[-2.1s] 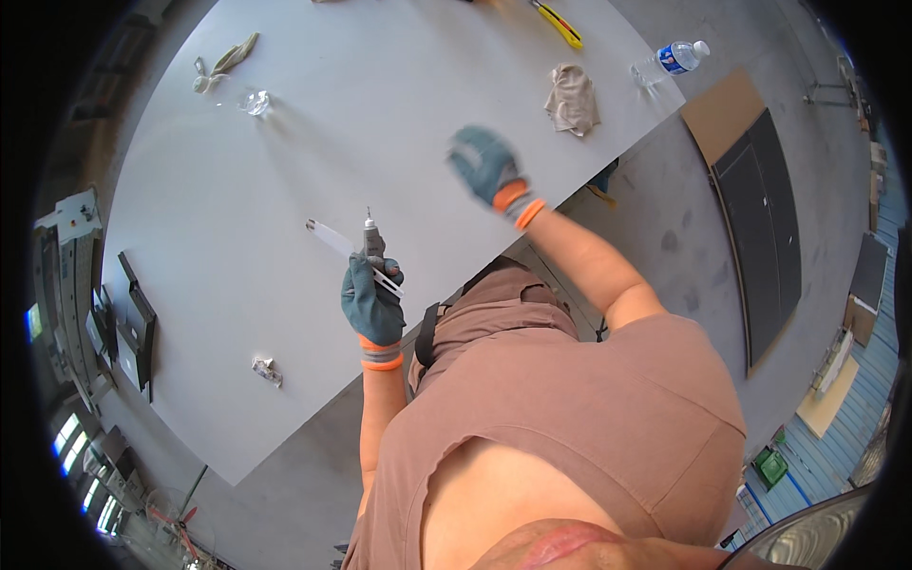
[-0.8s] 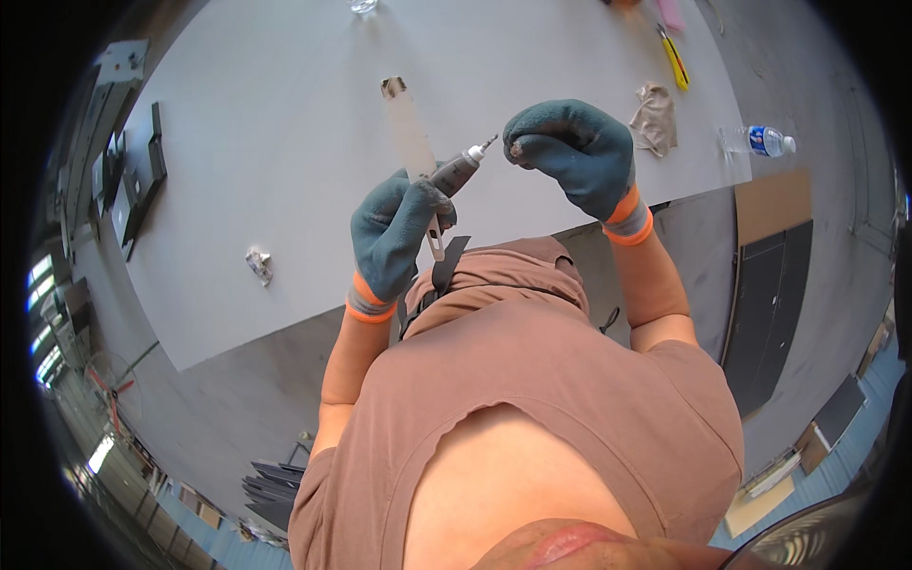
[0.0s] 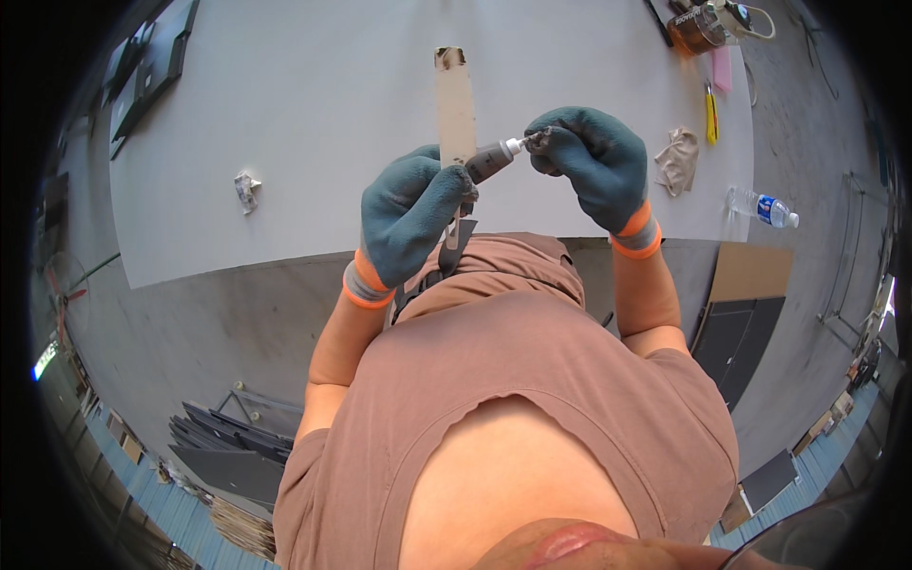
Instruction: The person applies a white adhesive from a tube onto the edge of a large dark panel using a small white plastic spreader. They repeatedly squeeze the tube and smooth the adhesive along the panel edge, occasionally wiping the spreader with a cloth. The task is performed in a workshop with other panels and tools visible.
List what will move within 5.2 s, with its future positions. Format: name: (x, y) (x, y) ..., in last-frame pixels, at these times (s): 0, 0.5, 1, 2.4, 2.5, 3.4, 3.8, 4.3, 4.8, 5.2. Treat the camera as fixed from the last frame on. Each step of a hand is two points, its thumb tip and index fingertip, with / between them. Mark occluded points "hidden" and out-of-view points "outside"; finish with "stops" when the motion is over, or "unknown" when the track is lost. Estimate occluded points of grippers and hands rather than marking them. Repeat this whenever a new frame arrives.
flat white spreader blade: (456, 128) (452, 136) (440, 144) (281, 269) (267, 294) (242, 391) (272, 448) (257, 457) (237, 456) (255, 455)
gray adhesive tube with white nozzle: (489, 161) (483, 170) (461, 187) (302, 274) (288, 297) hidden hidden hidden hidden hidden
crumpled gray-white cloth: (248, 192) (248, 192) (248, 192) (248, 192) (248, 192) hidden hidden hidden (298, 417) (305, 437)
left hand: (456, 175)/(470, 191) (452, 184)/(464, 199) (438, 177)/(445, 199) (290, 278)/(305, 269) (278, 303)/(291, 293) (249, 393)/(243, 382) (275, 449)/(269, 437) (266, 455)/(261, 447) (276, 457)/(275, 448) (287, 468)/(287, 458)
right hand: (549, 134)/(533, 138) (541, 149)/(531, 141) (508, 173)/(503, 167) (342, 176)/(340, 165) (298, 194)/(295, 180) (255, 376)/(232, 386) (253, 440)/(254, 442) (257, 464)/(261, 465) (235, 452)/(235, 457) (251, 449)/(251, 454)

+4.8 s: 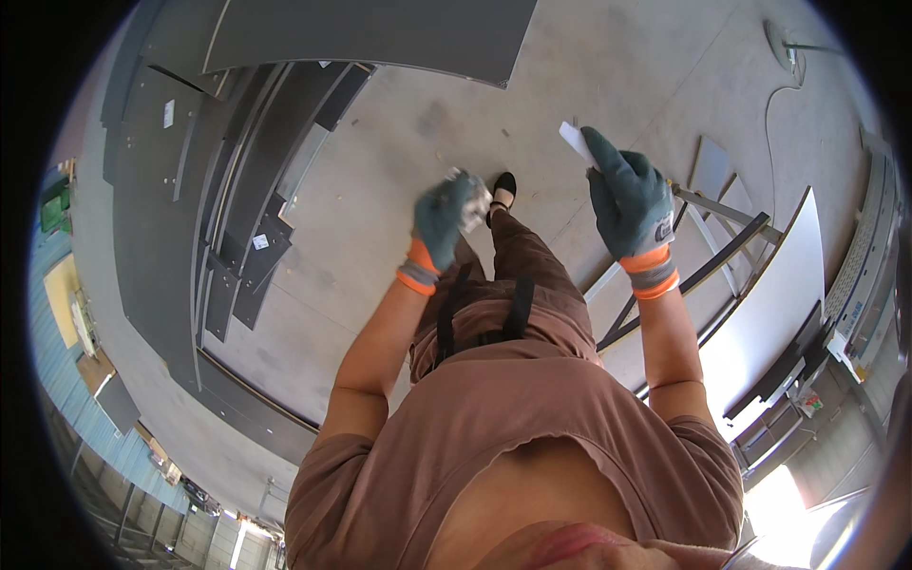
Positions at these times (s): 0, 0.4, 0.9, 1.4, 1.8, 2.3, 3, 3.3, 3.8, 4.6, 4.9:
flat white spreader blade: (581, 145) (506, 89) (475, 88) (484, 93) (499, 97) (513, 99) (515, 100) (525, 96) (518, 97) (512, 93) (510, 97)
crumpled gray-white cloth: (472, 201) (416, 116) (421, 119) (418, 122) stops
left hand: (459, 173)/(479, 189) (390, 81)/(412, 91) (388, 78)/(411, 83) (385, 79)/(415, 86) (383, 80)/(410, 83) (382, 82)/(410, 85) (378, 81)/(410, 85) (379, 79)/(410, 81) (382, 76)/(416, 80) (386, 77)/(419, 92) (386, 80)/(419, 92)
right hand: (595, 175)/(590, 135) (532, 115)/(518, 87) (502, 111)/(488, 81) (512, 117)/(499, 90) (528, 122)/(514, 94) (537, 125)/(525, 95) (536, 126)/(527, 96) (536, 131)/(537, 100) (514, 138)/(524, 102) (504, 122)/(520, 100) (499, 128)/(517, 106)

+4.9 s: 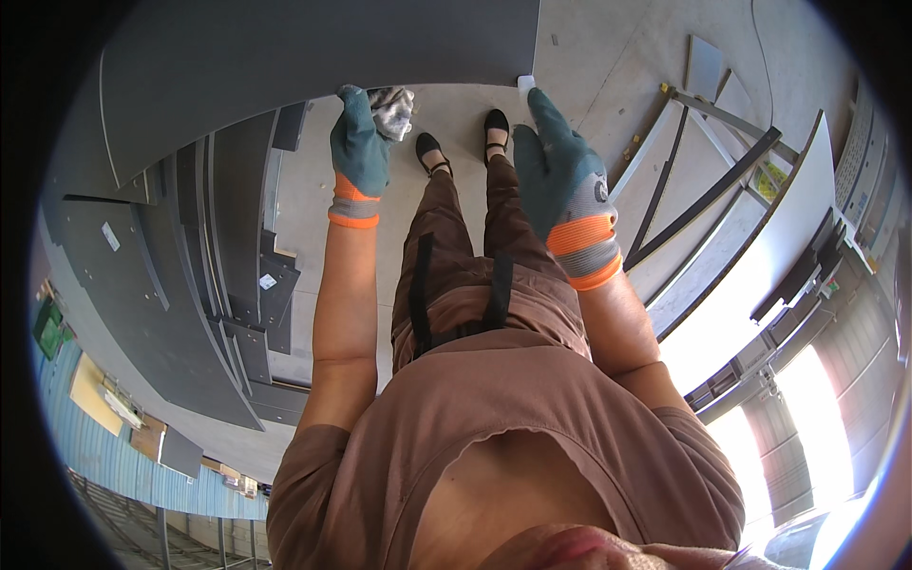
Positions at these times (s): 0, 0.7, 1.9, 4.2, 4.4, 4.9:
flat white spreader blade: (526, 85) (530, 89) (528, 94) (520, 125) (537, 120) (527, 90)
right hand: (522, 134)/(536, 94) (526, 133)/(543, 96) (520, 139)/(537, 105) (506, 162)/(529, 124) (525, 160)/(545, 119) (511, 138)/(533, 98)

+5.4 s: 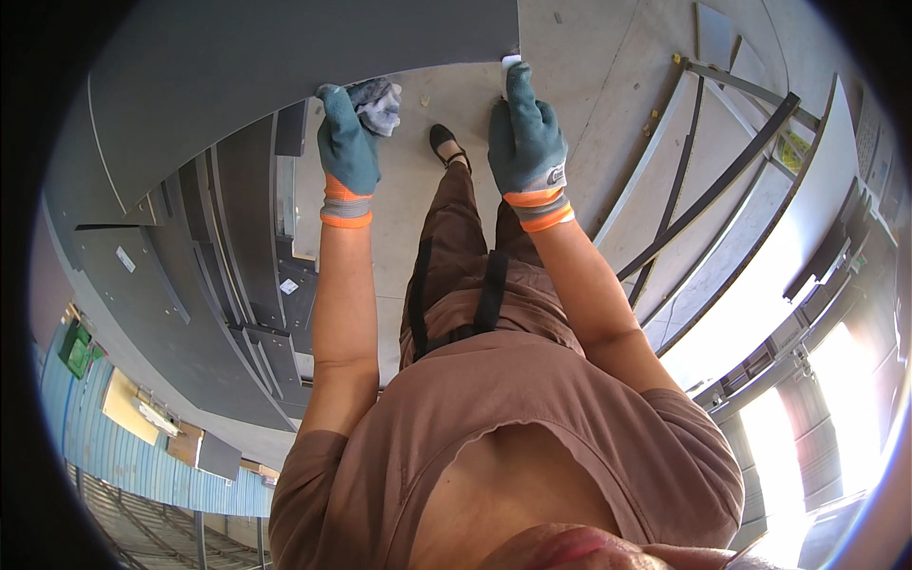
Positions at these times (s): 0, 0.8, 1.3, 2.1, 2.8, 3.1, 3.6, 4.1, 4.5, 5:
flat white spreader blade: (510, 64) (547, 119) (545, 77) (535, 75) (505, 90) (502, 86) (503, 82) (511, 84) (508, 77) (511, 76)
crumpled gray-white cloth: (376, 107) (410, 37) hidden hidden hidden hidden hidden hidden hidden hidden
left hand: (327, 92)/(374, 81) (409, 7)/(426, 19) outside outside outside outside stops
right hand: (498, 113)/(516, 66) (545, 153)/(561, 105) (547, 122)/(559, 76) (530, 109)/(550, 76) (491, 126)/(520, 86) (489, 122)/(519, 84) (488, 119)/(519, 79) (496, 122)/(526, 83) (494, 116)/(524, 77) (497, 116)/(528, 74)

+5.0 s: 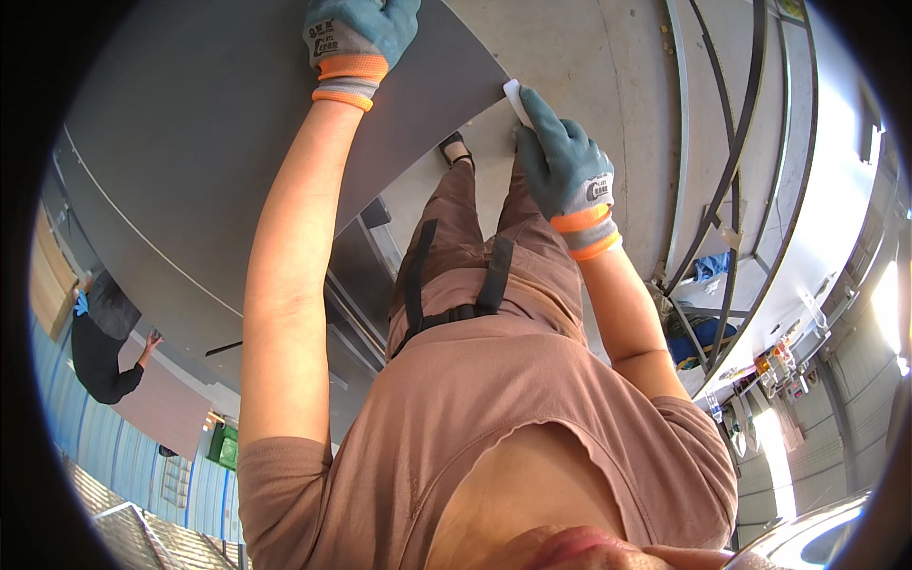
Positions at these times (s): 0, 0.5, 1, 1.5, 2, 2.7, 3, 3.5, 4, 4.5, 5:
flat white spreader blade: (516, 100) (525, 121) (517, 99) (532, 117) (521, 107) (518, 104) (519, 104) (531, 109) (507, 98) (517, 77) (508, 79)
left hand: outside/(407, 2) outside outside outside outside outside/(411, 1) outside outside outside outside outside
right hand: (526, 137)/(527, 92) (529, 149)/(531, 112) (516, 130)/(523, 92) (536, 149)/(535, 113) (528, 141)/(529, 101) (525, 140)/(526, 101) (527, 145)/(528, 106) (537, 144)/(541, 102) (514, 134)/(519, 91) (526, 115)/(526, 69) (516, 121)/(515, 78)

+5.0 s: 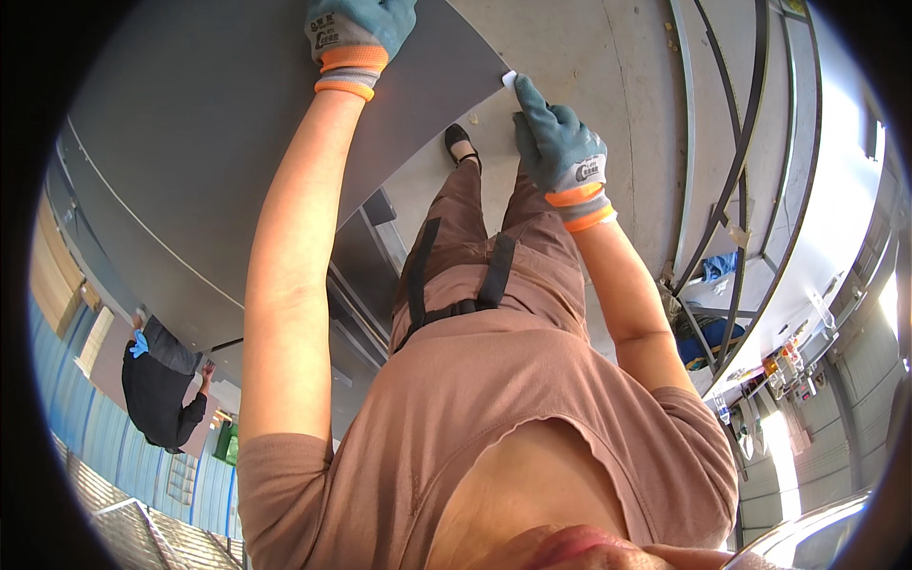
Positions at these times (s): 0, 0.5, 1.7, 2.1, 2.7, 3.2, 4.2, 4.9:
flat white spreader blade: (512, 83) (530, 103) (548, 82) (522, 81) (547, 113) (565, 75) (743, 287) (782, 337)
gray adhesive tube with white nozzle: hidden hidden hidden hidden hidden hidden (748, 271) (788, 331)
crumpled gray-white cloth: hidden hidden hidden hidden hidden hidden (649, 141) (748, 258)
left hand: outside outside/(418, 3) outside outside outside outside/(420, 4) (659, 137)/(656, 136) (752, 257)/(761, 248)
right hand: (520, 124)/(518, 81) (541, 141)/(538, 98) (550, 119)/(556, 75) (521, 118)/(530, 79) (548, 145)/(552, 109) (561, 114)/(563, 80) (756, 288)/(744, 269) (784, 343)/(786, 327)

